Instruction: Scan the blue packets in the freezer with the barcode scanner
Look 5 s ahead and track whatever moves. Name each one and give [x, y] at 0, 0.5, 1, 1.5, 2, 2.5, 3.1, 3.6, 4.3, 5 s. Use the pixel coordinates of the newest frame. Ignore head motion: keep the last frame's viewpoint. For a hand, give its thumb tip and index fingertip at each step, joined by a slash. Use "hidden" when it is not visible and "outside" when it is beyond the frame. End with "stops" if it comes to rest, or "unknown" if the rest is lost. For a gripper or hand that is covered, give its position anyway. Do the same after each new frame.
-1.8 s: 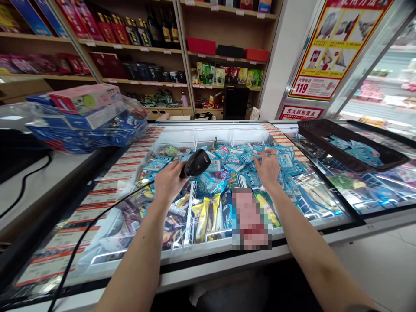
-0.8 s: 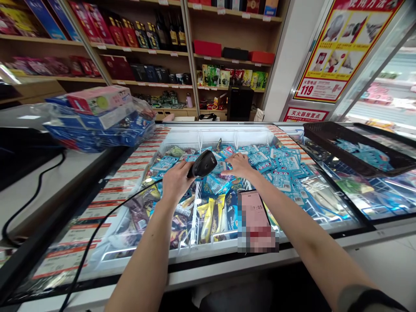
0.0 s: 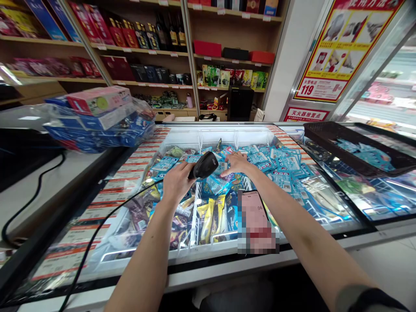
black barcode scanner: [203, 166] [208, 167] [215, 169] [227, 167] [223, 171] [224, 171] [220, 169] [211, 167] [203, 165] [194, 165]
blue packet: [225, 165] [233, 157] [242, 158] [243, 158] [242, 160] [242, 161] [245, 158] [269, 153] [261, 153] hidden
left hand: [195, 175]/[196, 166] [199, 176]/[200, 167] [205, 178]/[208, 168] [214, 175]/[220, 165] [211, 178]/[216, 168] [209, 178]/[216, 169] [209, 177]/[213, 168] [201, 176]/[204, 166] [193, 175]/[195, 165] [185, 176]/[186, 166]
right hand: [222, 176]/[226, 162] [242, 160]/[242, 152] [251, 162]/[250, 158] [251, 161]/[250, 158] [251, 162]/[250, 159] [250, 163]/[249, 160] [253, 161]/[252, 158] [275, 154]/[281, 149] [249, 161]/[246, 158] [214, 160]/[219, 154]

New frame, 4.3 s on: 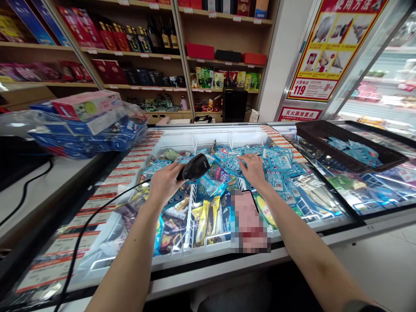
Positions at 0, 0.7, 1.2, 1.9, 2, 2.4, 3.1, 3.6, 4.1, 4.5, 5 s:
black barcode scanner: [194, 168] [186, 168] [186, 169] [190, 170] [194, 169] [198, 170] [201, 172] [199, 170] [184, 165] [179, 164] [175, 162]
blue packet: hidden [207, 161] [207, 163] [221, 157] [228, 157] [230, 159] [231, 159] [237, 154] [250, 155] [249, 157] [245, 156]
left hand: [184, 178]/[186, 168] [176, 179]/[177, 169] [177, 180]/[178, 169] [181, 180]/[183, 170] [183, 180]/[185, 170] [186, 182]/[190, 171] [190, 182]/[194, 171] [187, 181]/[190, 170] [176, 178]/[176, 169] [172, 177]/[171, 168] [170, 175]/[166, 167]
right hand: [240, 162]/[237, 159] [206, 163]/[212, 156] [210, 171]/[212, 163] [228, 161]/[231, 157] [234, 161]/[238, 159] [236, 163]/[240, 163] [236, 163]/[241, 164] [242, 160]/[246, 159] [255, 155]/[260, 152] [251, 159]/[252, 161] [219, 169]/[219, 174]

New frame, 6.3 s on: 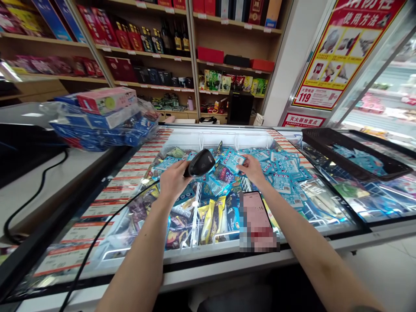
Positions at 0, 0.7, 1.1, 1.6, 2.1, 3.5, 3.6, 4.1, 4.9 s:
black barcode scanner: [200, 163] [216, 172] [218, 173] [220, 173] [207, 166] [190, 160] [188, 161] [175, 166] [173, 166]
blue packet: [233, 162] [239, 163] [239, 164] [238, 164] [253, 158] [256, 160] [256, 160] [252, 162] hidden
left hand: [192, 174]/[192, 165] [206, 180]/[210, 171] [207, 181]/[210, 171] [208, 181]/[212, 172] [199, 175]/[200, 167] [181, 172]/[180, 163] [179, 172]/[179, 163] [167, 178]/[165, 168] [165, 178]/[164, 167]
right hand: [237, 166]/[239, 158] [247, 165]/[245, 161] [246, 166]/[245, 161] [246, 166]/[245, 161] [259, 160]/[261, 152] [249, 164]/[248, 164] [248, 165]/[247, 164] [219, 174]/[218, 173] [208, 169]/[205, 168]

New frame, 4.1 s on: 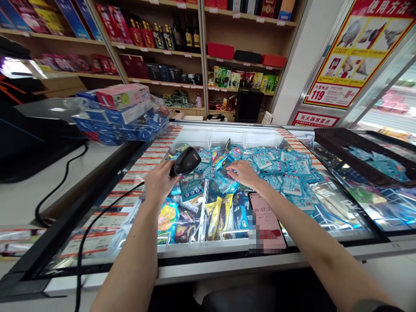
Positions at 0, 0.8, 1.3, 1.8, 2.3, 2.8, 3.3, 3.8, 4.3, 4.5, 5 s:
black barcode scanner: [185, 162] [184, 162] [187, 162] [206, 168] [228, 167] [229, 169] [218, 167] [210, 166] [203, 162] [198, 159] [198, 161]
blue packet: hidden [210, 167] [217, 165] [246, 157] [256, 156] [255, 156] [271, 153] [273, 157] [270, 157] [270, 157] hidden
left hand: [178, 173]/[177, 164] [176, 173]/[175, 163] [180, 174]/[179, 165] [198, 177]/[199, 168] [218, 176]/[221, 166] [220, 176]/[222, 169] [209, 175]/[210, 167] [202, 174]/[202, 166] [196, 172]/[195, 163] [192, 170]/[190, 161] [193, 170]/[191, 162]
right hand: [228, 172]/[227, 170] [217, 166]/[214, 165] [220, 171]/[224, 159] [255, 162]/[259, 165] [264, 160]/[266, 162] [263, 161]/[265, 162] [279, 158]/[285, 153] [278, 160]/[282, 157] [263, 163]/[261, 161] [241, 169]/[240, 170] [203, 189]/[215, 176]

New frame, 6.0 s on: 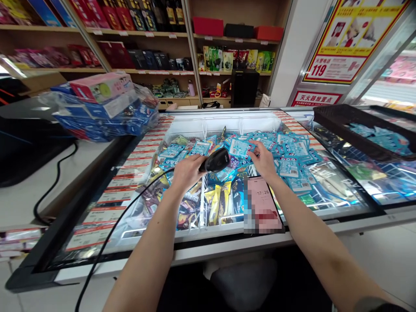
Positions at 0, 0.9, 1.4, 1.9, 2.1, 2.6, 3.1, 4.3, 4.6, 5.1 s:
black barcode scanner: [215, 161] [217, 162] [206, 156] [197, 152] [191, 147] [181, 153] [184, 154] [209, 157] [218, 156] [219, 159]
blue packet: [239, 148] [241, 148] [249, 146] [249, 146] [249, 146] hidden hidden hidden hidden hidden
blue packet: hidden hidden hidden hidden hidden [204, 149] hidden [243, 147] [246, 146] [247, 145]
left hand: [206, 170]/[208, 160] [208, 171]/[211, 161] [198, 165]/[198, 156] [191, 162]/[189, 154] [185, 159]/[181, 151] [174, 163]/[172, 154] [176, 165]/[176, 156] [200, 166]/[202, 156] [208, 164]/[210, 154] [211, 167]/[212, 158]
right hand: [250, 152]/[250, 143] [252, 151]/[251, 141] [262, 147]/[265, 139] [253, 152]/[252, 147] [249, 150]/[248, 144] [211, 157]/[205, 148] unknown

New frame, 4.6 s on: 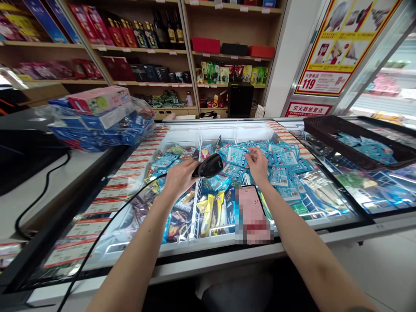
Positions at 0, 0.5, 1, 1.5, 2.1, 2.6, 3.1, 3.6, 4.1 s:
blue packet: [237, 156] [238, 156] [237, 157] [237, 158] [238, 155] [238, 155] [247, 152] [250, 153] [248, 150]
right hand: [247, 154]/[247, 149] [249, 154]/[250, 150] [247, 155]/[248, 151] [247, 156]/[248, 152] [250, 155]/[251, 150] [250, 154]/[251, 150] [258, 153]/[261, 147] [258, 155]/[259, 149] [249, 160]/[249, 156]

